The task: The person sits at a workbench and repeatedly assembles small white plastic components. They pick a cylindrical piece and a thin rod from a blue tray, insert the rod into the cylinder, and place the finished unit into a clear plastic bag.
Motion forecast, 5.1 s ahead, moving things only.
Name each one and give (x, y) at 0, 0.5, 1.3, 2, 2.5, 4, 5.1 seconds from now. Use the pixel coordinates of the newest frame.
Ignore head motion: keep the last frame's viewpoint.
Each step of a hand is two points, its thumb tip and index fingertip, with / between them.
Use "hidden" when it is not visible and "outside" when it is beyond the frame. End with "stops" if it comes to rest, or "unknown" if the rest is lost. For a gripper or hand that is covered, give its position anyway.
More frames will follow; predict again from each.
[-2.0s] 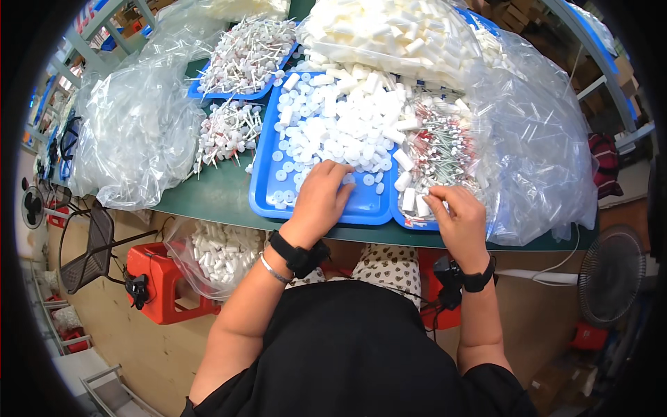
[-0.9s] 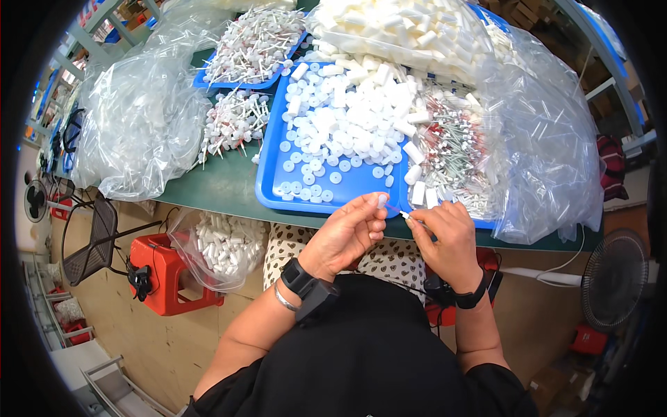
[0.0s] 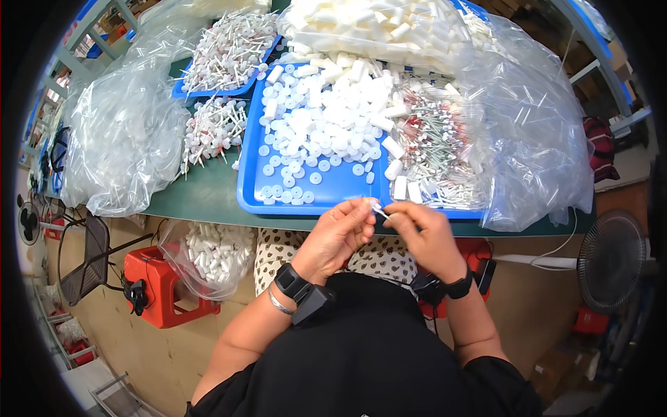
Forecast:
translucent round plastic cap: (372, 203) (360, 198) (354, 195) hidden hidden hidden hidden
translucent round plastic cap: hidden hidden hidden hidden hidden (373, 211) (357, 196)
left hand: (361, 202)/(373, 205) (351, 194)/(366, 200) (348, 194)/(359, 189) (227, 127)/(216, 117) (326, 184)/(323, 173) (361, 209)/(376, 206) (348, 192)/(361, 189)
right hand: (398, 213)/(397, 213) (447, 194)/(448, 195) (401, 217)/(404, 214) (417, 161)/(421, 159) (419, 163)/(422, 161) (385, 214)/(383, 222) (435, 195)/(439, 190)

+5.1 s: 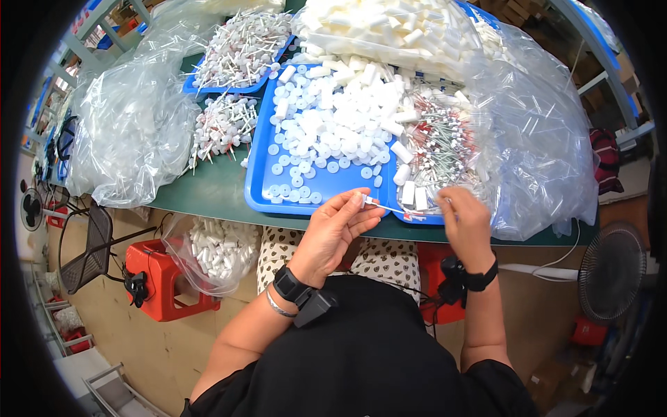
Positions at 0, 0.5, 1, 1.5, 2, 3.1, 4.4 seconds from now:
thin white rod with red wire tip: hidden hidden hidden hidden (452, 179) (408, 218) (406, 224)
left hand: (355, 194)/(368, 191) (355, 194)/(367, 191) (358, 205)/(367, 200) (295, 165)/(289, 144) (328, 188)/(329, 179) (373, 206)/(384, 204) (362, 199)/(375, 201)
right hand: (441, 200)/(445, 196) (406, 217)/(407, 210) (381, 217)/(373, 214) (446, 188)/(443, 187) (449, 182)/(450, 181) (412, 220)/(411, 212) (399, 227)/(404, 221)

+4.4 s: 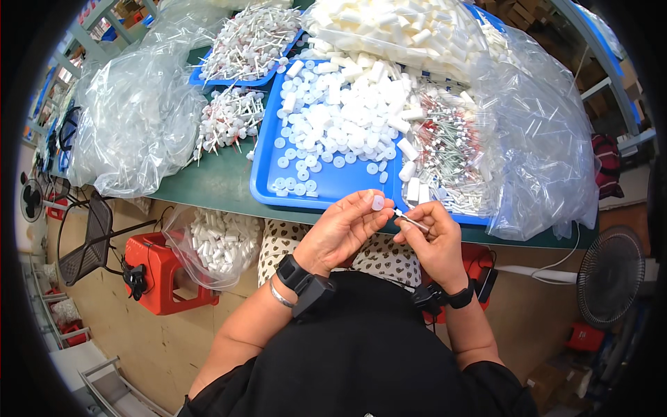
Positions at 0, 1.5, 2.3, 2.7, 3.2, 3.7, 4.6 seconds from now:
translucent round plastic cap: (377, 202) (388, 211) (388, 212) (370, 197) (368, 190) (368, 193) hidden
thin white rod with red wire tip: (411, 220) (396, 217) (393, 217) (384, 212) (387, 203) (388, 205) hidden
left hand: (368, 194)/(381, 197) (379, 203)/(389, 203) (377, 205)/(389, 209) (361, 188)/(372, 198) (360, 184)/(371, 190) (358, 188)/(369, 192) (243, 125)/(236, 115)
right hand: (404, 223)/(409, 217) (402, 222)/(406, 221) (399, 222)/(396, 223) (457, 194)/(458, 198) (413, 218)/(415, 213) (405, 217)/(409, 212) (442, 183)/(444, 181)

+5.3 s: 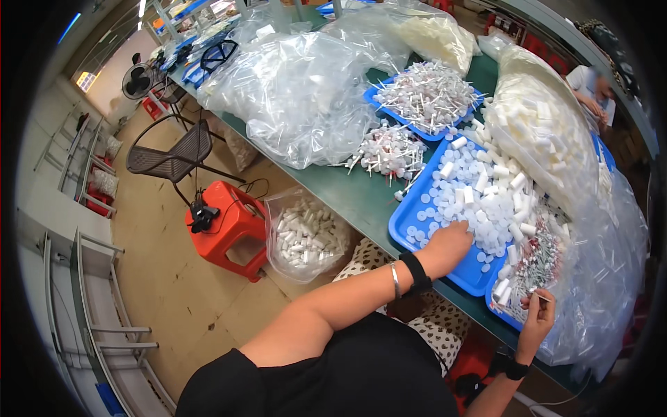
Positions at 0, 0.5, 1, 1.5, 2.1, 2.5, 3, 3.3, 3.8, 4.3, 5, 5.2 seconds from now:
translucent round plastic cap: hidden (481, 273) (478, 283) (479, 288) (473, 271) (475, 274) (478, 270) (474, 268) (481, 283) (476, 278) hidden hidden
thin white rod with red wire tip: (541, 297) (512, 296) (502, 298) (485, 292) (479, 289) (482, 289) (487, 287) (485, 285) (488, 291) (479, 284) hidden hidden
left hand: (462, 247)/(464, 243) (481, 261)/(486, 270) (478, 275)/(482, 277) (476, 280)/(481, 285) (470, 261)/(476, 270) (473, 269)/(478, 271) (477, 265)/(482, 266) (473, 263)/(478, 263) (481, 281)/(486, 276) (474, 272)/(480, 273) (435, 249)/(439, 237) (438, 254)/(439, 248)
right hand: (535, 297)/(536, 291) (513, 299)/(513, 291) (496, 300)/(497, 293) (485, 301)/(491, 296) (524, 306)/(525, 305) (525, 301)/(525, 302) (497, 309)/(500, 305) (496, 308)/(501, 304) (497, 294)/(484, 302) (477, 292)/(484, 287) (532, 294)/(533, 292) (538, 299)/(539, 295)

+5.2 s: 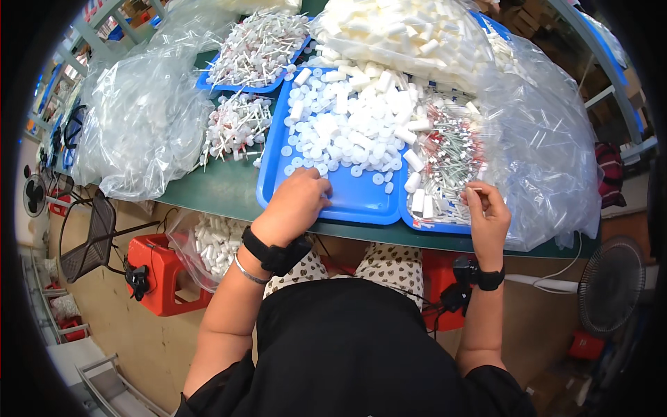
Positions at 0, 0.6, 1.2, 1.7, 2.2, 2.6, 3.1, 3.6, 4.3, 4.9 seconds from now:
translucent round plastic cap: hidden hidden (381, 212) (388, 215) (394, 216) (391, 212) (382, 206) (383, 201) (389, 209) (389, 216)
thin white rod with red wire tip: (470, 190) (444, 202) (422, 208) (409, 224) (401, 219) (404, 224) (398, 218) (403, 211) (403, 218) (395, 219)
left hand: (328, 201)/(327, 194) (333, 191)/(328, 188) (369, 198)/(386, 202) (378, 205)/(390, 201) (386, 214)/(399, 213) (383, 207)/(396, 208) (374, 199)/(387, 202) (375, 198)/(387, 194) (381, 205)/(392, 201) (385, 216)/(395, 213)
right hand: (470, 193)/(469, 189) (450, 201)/(445, 196) (428, 208)/(424, 201) (409, 225)/(409, 220) (409, 226)/(411, 216) (415, 230)/(415, 222) (462, 208)/(465, 210) (425, 226)/(428, 221) (412, 223)/(413, 218) (397, 227)/(398, 218)

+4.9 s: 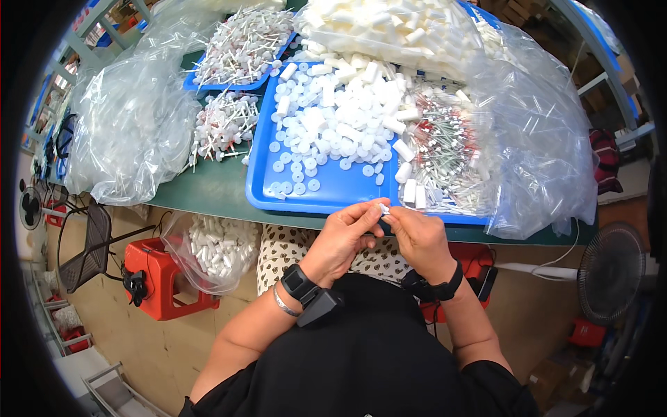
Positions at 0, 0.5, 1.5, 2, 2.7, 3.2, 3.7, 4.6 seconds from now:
translucent round plastic cap: hidden hidden (381, 206) (375, 207) (375, 210) (373, 210) (382, 215) (364, 197)
thin white rod with red wire tip: hidden hidden (428, 201) (416, 215) (401, 216) (410, 218) (394, 220) (381, 212)
left hand: (377, 208)/(387, 206) (210, 125)/(184, 118) (369, 203)/(386, 195) (365, 202)/(379, 197) (363, 204)/(380, 200) (364, 204)/(378, 200) (372, 209)/(386, 205) (356, 195)/(368, 194)
right hand: (389, 219)/(390, 210) (446, 188)/(449, 187) (424, 205)/(418, 198) (411, 216)/(409, 207) (408, 222)/(409, 215) (410, 224)/(414, 219) (403, 225)/(402, 217) (448, 202)/(448, 200)

